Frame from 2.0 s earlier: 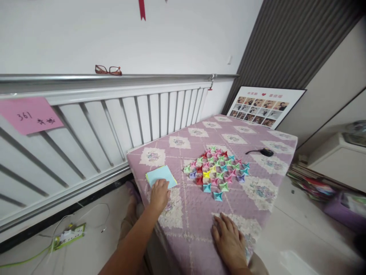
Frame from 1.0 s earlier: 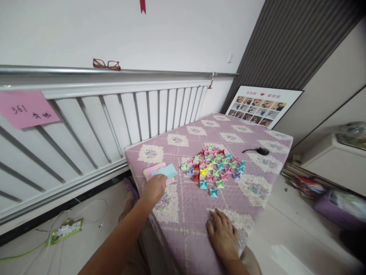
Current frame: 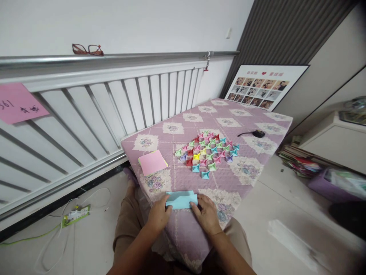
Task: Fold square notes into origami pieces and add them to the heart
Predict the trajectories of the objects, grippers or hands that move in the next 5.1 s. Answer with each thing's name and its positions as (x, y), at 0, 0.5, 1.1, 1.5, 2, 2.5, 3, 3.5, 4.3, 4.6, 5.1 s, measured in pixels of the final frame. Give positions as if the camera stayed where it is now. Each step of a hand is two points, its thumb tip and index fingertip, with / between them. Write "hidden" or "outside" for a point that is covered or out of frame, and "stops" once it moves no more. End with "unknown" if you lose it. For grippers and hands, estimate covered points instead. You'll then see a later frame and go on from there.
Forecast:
light blue square note: (182, 200) (183, 199) (181, 198) (182, 198) (183, 199) (186, 196) (180, 199) (182, 200) (188, 205) stops
left hand: (169, 206)/(169, 195) (176, 211)/(178, 196) (181, 227)/(182, 202) (182, 228)/(182, 202) (182, 228)/(183, 204) (179, 226)/(183, 205) (171, 210)/(173, 195) (172, 207)/(175, 199) (174, 214)/(176, 214) (173, 210)/(173, 213) (173, 208)/(171, 210)
right hand: (193, 202)/(192, 202) (192, 199)/(195, 205) (192, 199)/(195, 204) (192, 200)/(195, 205) (195, 200)/(195, 190) (172, 212)/(175, 194) (184, 212)/(188, 194) (187, 211)/(187, 201) (185, 217)/(186, 219) (189, 211)/(191, 217) (189, 209)/(192, 216)

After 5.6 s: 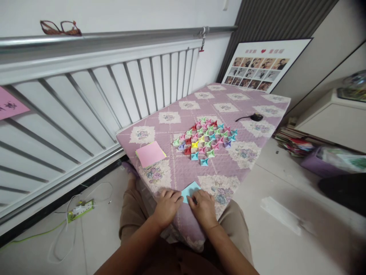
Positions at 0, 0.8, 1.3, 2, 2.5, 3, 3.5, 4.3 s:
light blue square note: (189, 191) (190, 190) (188, 190) (182, 194) stops
left hand: (180, 203)/(185, 198) (178, 200)/(177, 197) (178, 195)/(179, 195) (178, 213)/(179, 195) (174, 204)/(178, 202) (171, 197)/(169, 199) (170, 196)/(167, 198) (180, 214)/(175, 192)
right hand: (191, 195)/(193, 200) (186, 201)/(186, 201) (187, 199)/(186, 201) (188, 192)/(189, 191) (191, 205)/(185, 203) (185, 197)/(188, 203) (185, 196)/(188, 201) (188, 196)/(188, 200)

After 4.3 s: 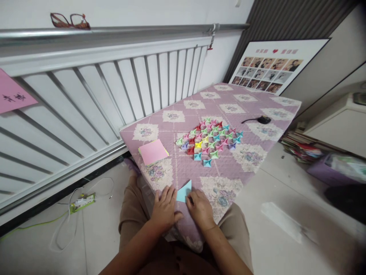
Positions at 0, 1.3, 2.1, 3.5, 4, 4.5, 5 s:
light blue square note: (184, 192) (187, 192) (196, 192) hidden hidden (197, 192) (193, 197)
left hand: (180, 213)/(177, 191) (178, 194)/(181, 188) (178, 194)/(173, 184) unknown
right hand: (189, 196)/(189, 200) (190, 198)/(193, 190) (197, 197)/(193, 194) unknown

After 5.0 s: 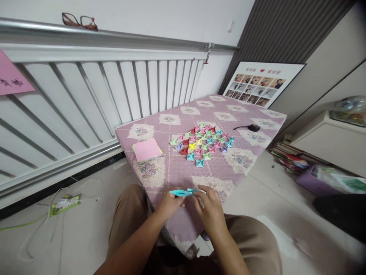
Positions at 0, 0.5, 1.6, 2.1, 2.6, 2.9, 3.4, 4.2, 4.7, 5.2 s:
light blue square note: (183, 192) (183, 193) (191, 206) (190, 208) (195, 224) (197, 226) (196, 214) (188, 199) (188, 204) (186, 205)
left hand: (186, 196)/(187, 195) (184, 199)/(187, 199) (188, 206)/(191, 198) (188, 211)/(190, 189) (188, 216)/(192, 212) (188, 224)/(186, 218) (187, 219)/(183, 219) (189, 209)/(189, 209) (186, 212)/(187, 214) (183, 213)/(182, 218)
right hand: (195, 196)/(193, 193) (188, 200)/(186, 197) (198, 226)/(188, 212) (192, 220)/(190, 220) (198, 226)/(200, 228) (202, 226)/(196, 228) (203, 215)/(196, 218) (192, 206)/(195, 214) (191, 201)/(193, 207) (191, 198)/(197, 188)

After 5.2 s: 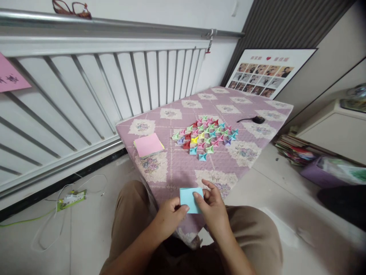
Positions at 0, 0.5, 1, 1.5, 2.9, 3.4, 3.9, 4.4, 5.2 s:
light blue square note: (190, 199) (189, 200) (188, 200) (186, 195) (188, 190) (188, 194) stops
left hand: (187, 207)/(187, 212) (186, 207)/(187, 206) (180, 193)/(183, 193) (184, 210)/(189, 204) (181, 214)/(185, 205) (178, 214)/(186, 203) (183, 191)/(183, 186) (183, 192)/(183, 189) (180, 192)/(181, 194)
right hand: (195, 192)/(201, 182) (192, 191)/(194, 199) (190, 191)/(190, 188) (190, 189)/(188, 180) (188, 205)/(184, 196) (191, 195)/(195, 187) (191, 195)/(194, 188) (192, 195)/(194, 188) (192, 198)/(190, 198)

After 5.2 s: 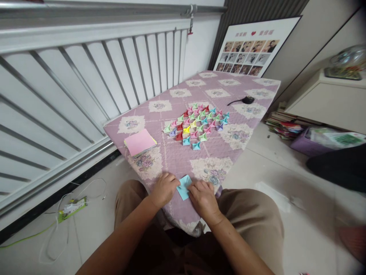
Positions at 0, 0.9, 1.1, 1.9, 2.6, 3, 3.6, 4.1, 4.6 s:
left hand: (178, 185)/(179, 186) (179, 200)/(185, 192) (175, 200)/(183, 192) (179, 186)/(177, 179) (177, 186)/(178, 186) (176, 190)/(176, 187) (176, 189)/(178, 189) (179, 187)/(180, 188) (177, 191)/(181, 191)
right hand: (190, 189)/(187, 189) (190, 196)/(186, 193) (187, 196)/(183, 192) (186, 197)/(182, 193) (187, 198)/(185, 197) (187, 187)/(187, 176) (186, 189)/(184, 191) (190, 188)/(188, 189) (191, 194)/(187, 190)

